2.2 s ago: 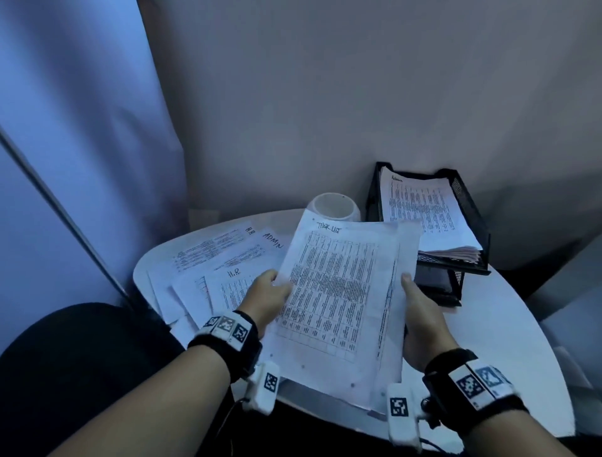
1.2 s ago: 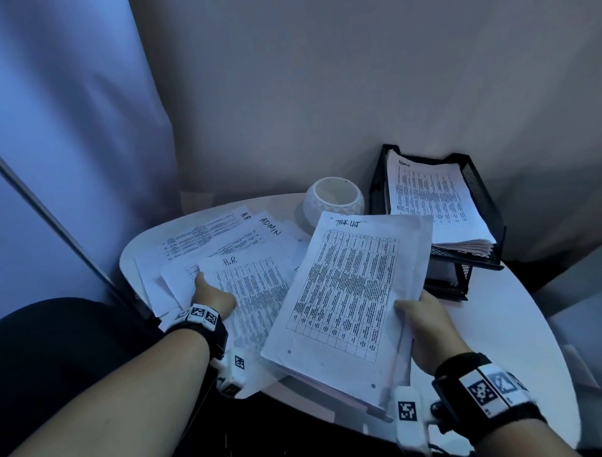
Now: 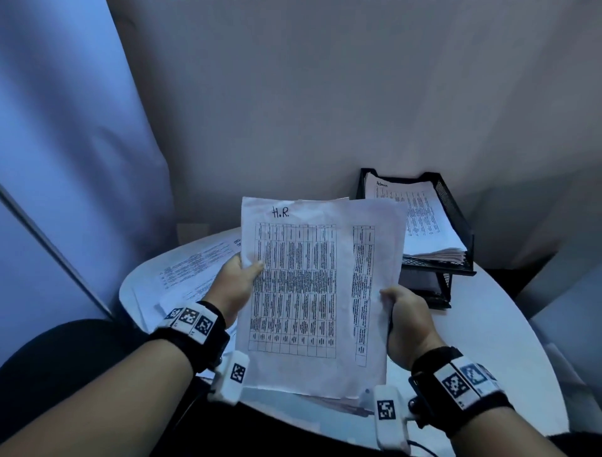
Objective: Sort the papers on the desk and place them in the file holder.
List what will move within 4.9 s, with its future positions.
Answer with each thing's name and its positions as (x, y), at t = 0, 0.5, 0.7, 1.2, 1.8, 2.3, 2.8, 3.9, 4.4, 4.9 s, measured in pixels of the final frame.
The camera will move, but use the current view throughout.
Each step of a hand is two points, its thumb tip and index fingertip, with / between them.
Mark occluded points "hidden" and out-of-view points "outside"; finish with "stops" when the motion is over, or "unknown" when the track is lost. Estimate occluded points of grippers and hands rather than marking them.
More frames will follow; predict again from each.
paper stack headed Task List: (369, 297) (373, 273) (376, 257) (262, 193) (210, 164) (204, 164) (209, 165) hidden hidden hidden
sheet with large H.R. heading: (296, 294) (299, 294) (281, 292) (116, 223) (62, 191) (58, 186) (76, 186) (142, 223) (178, 231) hidden
sheet with large ADMIN heading: (218, 277) (218, 277) (218, 277) (218, 277) (218, 277) (218, 315) (214, 314) (306, 281) (260, 319) (251, 327)
left hand: (262, 259)/(266, 258) (271, 259)/(264, 250) (282, 270)/(278, 258) (192, 220)/(188, 232) (146, 199)/(149, 207) (138, 201)/(141, 210) (142, 201)/(144, 208) (202, 237)/(201, 247) (247, 260)/(264, 270) (244, 308)/(247, 282)
right hand: (376, 291)/(364, 289) (356, 295)/(356, 288) (352, 310)/(346, 292) (302, 308)/(301, 303) (276, 295)/(284, 294) (252, 291)/(273, 292) (251, 296)/(265, 288) (366, 287)/(361, 281) (325, 306)/(325, 293) (325, 312)/(333, 290)

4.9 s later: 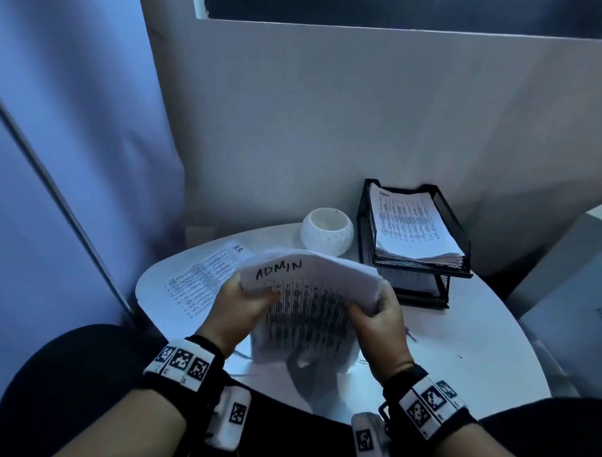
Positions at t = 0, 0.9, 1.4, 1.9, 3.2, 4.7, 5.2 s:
sheet with large ADMIN heading: (309, 306) (287, 278) (382, 294) (403, 296) (408, 281) stops
sheet with small ADMIN heading: hidden hidden (270, 308) (270, 308) (257, 302) (271, 251) (241, 240)
left hand: (278, 299)/(277, 277) (260, 271)/(258, 279) (280, 297)/(283, 297) (276, 263)/(278, 265) (255, 251)/(255, 254) (259, 247)/(239, 225) (232, 231)/(231, 237)
right hand: (347, 305)/(356, 285) (325, 339)/(322, 333) (385, 352)/(385, 347) (402, 340)/(407, 338) (293, 299)/(296, 294) (322, 259)/(316, 256) (307, 320)/(320, 317)

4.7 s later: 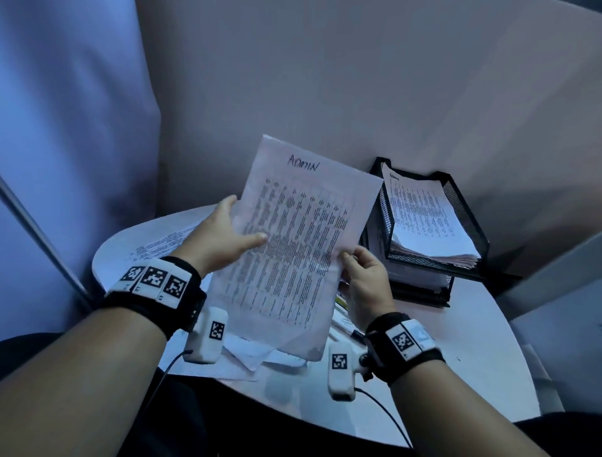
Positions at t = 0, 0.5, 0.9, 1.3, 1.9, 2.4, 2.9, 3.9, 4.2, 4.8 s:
sheet with small ADMIN heading: (292, 247) (253, 229) (240, 225) (272, 231) (274, 234) (229, 215) (249, 215) hidden hidden hidden
hole-punched H.R. sheet: (305, 329) (305, 329) (313, 321) (386, 266) (334, 288) hidden hidden hidden hidden hidden
sheet marked ADMIN and I.T: hidden (291, 288) (291, 288) (291, 293) (292, 300) (293, 305) (311, 283) (322, 313) (333, 303) (333, 305)
printed sheet headed H.R: (160, 248) (160, 248) (160, 248) (160, 248) (160, 248) (160, 248) (160, 248) (160, 248) (187, 250) (192, 251)
left hand: (267, 235)/(240, 201) (233, 211)/(230, 217) (223, 209)/(225, 214) (242, 210)/(245, 213) (237, 211)/(243, 211) (204, 199)/(194, 161) (241, 201)/(240, 197) (278, 255)/(275, 267) (220, 279)/(220, 266) (218, 268)/(216, 275)
right hand: (341, 253)/(334, 251) (306, 315)/(319, 311) (332, 300)/(330, 304) (434, 274)/(432, 285) (322, 271)/(317, 272) (299, 311)/(323, 297) (341, 279)/(339, 289) (361, 319)/(352, 308) (370, 312)/(361, 302) (369, 314)/(360, 303)

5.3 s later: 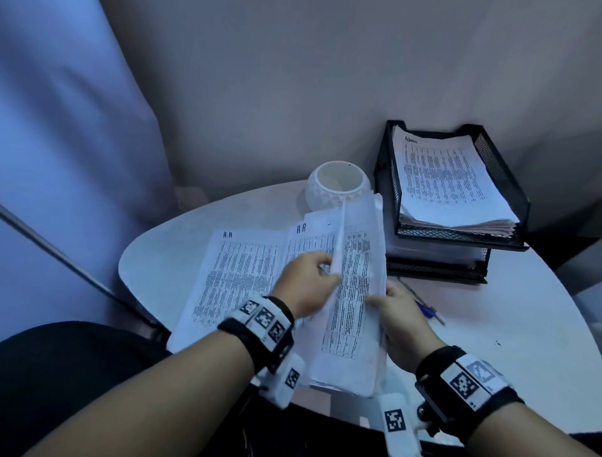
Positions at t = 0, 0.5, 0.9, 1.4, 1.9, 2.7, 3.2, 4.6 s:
printed sheet headed H.R: (310, 259) (339, 304) (338, 295) (345, 292) (389, 286) hidden hidden hidden
printed sheet headed H.R: (235, 283) (235, 283) (247, 288) (252, 275) (295, 253) (327, 294) (328, 335) (389, 283)
left hand: (342, 273)/(342, 266) (350, 288)/(361, 276) (227, 269)/(204, 260) (224, 270)/(224, 274) (249, 254)/(260, 251) (285, 303)/(286, 281) (271, 319)/(285, 290) (244, 263)/(243, 265)
right hand: (367, 304)/(353, 282) (368, 307)/(362, 289) (377, 302)/(371, 286) (383, 298)/(378, 284) (400, 302)/(385, 278) (377, 313)/(382, 316) (386, 335)/(384, 300) (407, 344)/(407, 340)

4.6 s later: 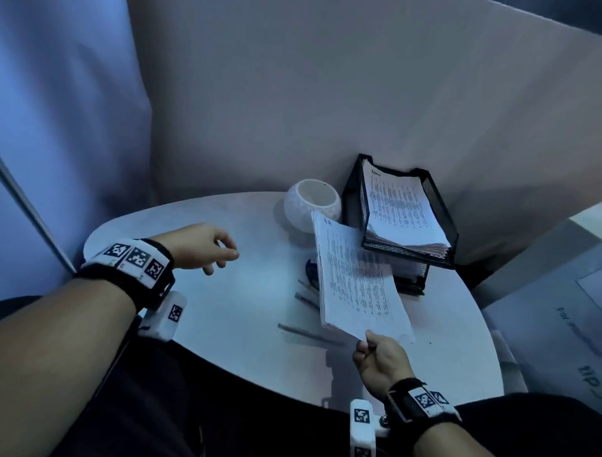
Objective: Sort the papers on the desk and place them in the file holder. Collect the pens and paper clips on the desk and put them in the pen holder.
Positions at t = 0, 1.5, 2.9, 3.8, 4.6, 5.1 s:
printed sheet headed H.R: (357, 281) hidden (385, 264) stops
round white pen holder: (311, 204) (310, 206) (257, 263) (258, 270) (269, 285) (282, 298)
slim grey pen: (306, 334) (306, 334) (306, 334) (313, 304) (359, 250) hidden
white marker with black cap: (309, 302) (309, 302) (309, 302) (312, 298) (359, 254) (282, 278)
left hand: (238, 253)/(235, 255) (250, 252)/(247, 250) (238, 291)/(236, 274) (241, 298)/(236, 283) (248, 313)/(246, 294) (259, 324)/(260, 307)
right hand: (364, 336)/(365, 332) (312, 228)/(313, 215) (314, 309)/(314, 292) (328, 309)/(324, 304) (348, 263)/(347, 261) (313, 265)/(314, 257)

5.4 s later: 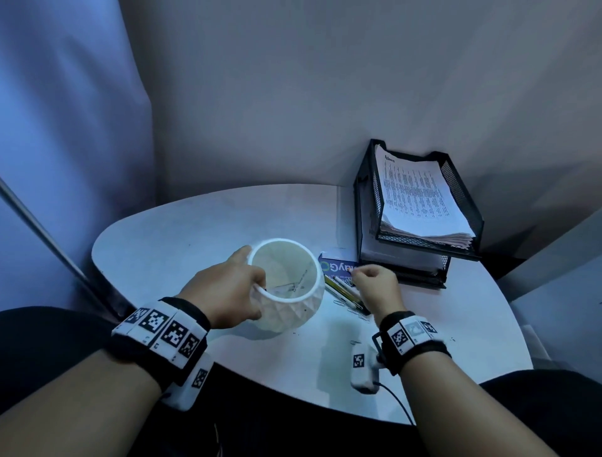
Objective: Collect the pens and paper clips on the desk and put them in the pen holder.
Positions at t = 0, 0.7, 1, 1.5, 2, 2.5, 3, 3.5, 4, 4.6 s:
olive-yellow and white pens: (344, 294) (341, 283) (342, 274) (348, 264) (304, 257) (288, 293) stops
yellow and blue pen with white pen: (386, 298) (386, 298) (386, 298) (386, 298) (386, 298) (367, 290) (356, 286) (357, 276) (362, 288) (318, 244)
right hand: (356, 275)/(350, 276) (350, 294)/(348, 280) (344, 290)/(343, 287) (346, 276)/(350, 279) (291, 250)/(298, 244) (351, 267)/(348, 267) (358, 295)/(352, 285) (364, 284)/(361, 283) (365, 294)/(368, 294) (317, 249)/(318, 238)

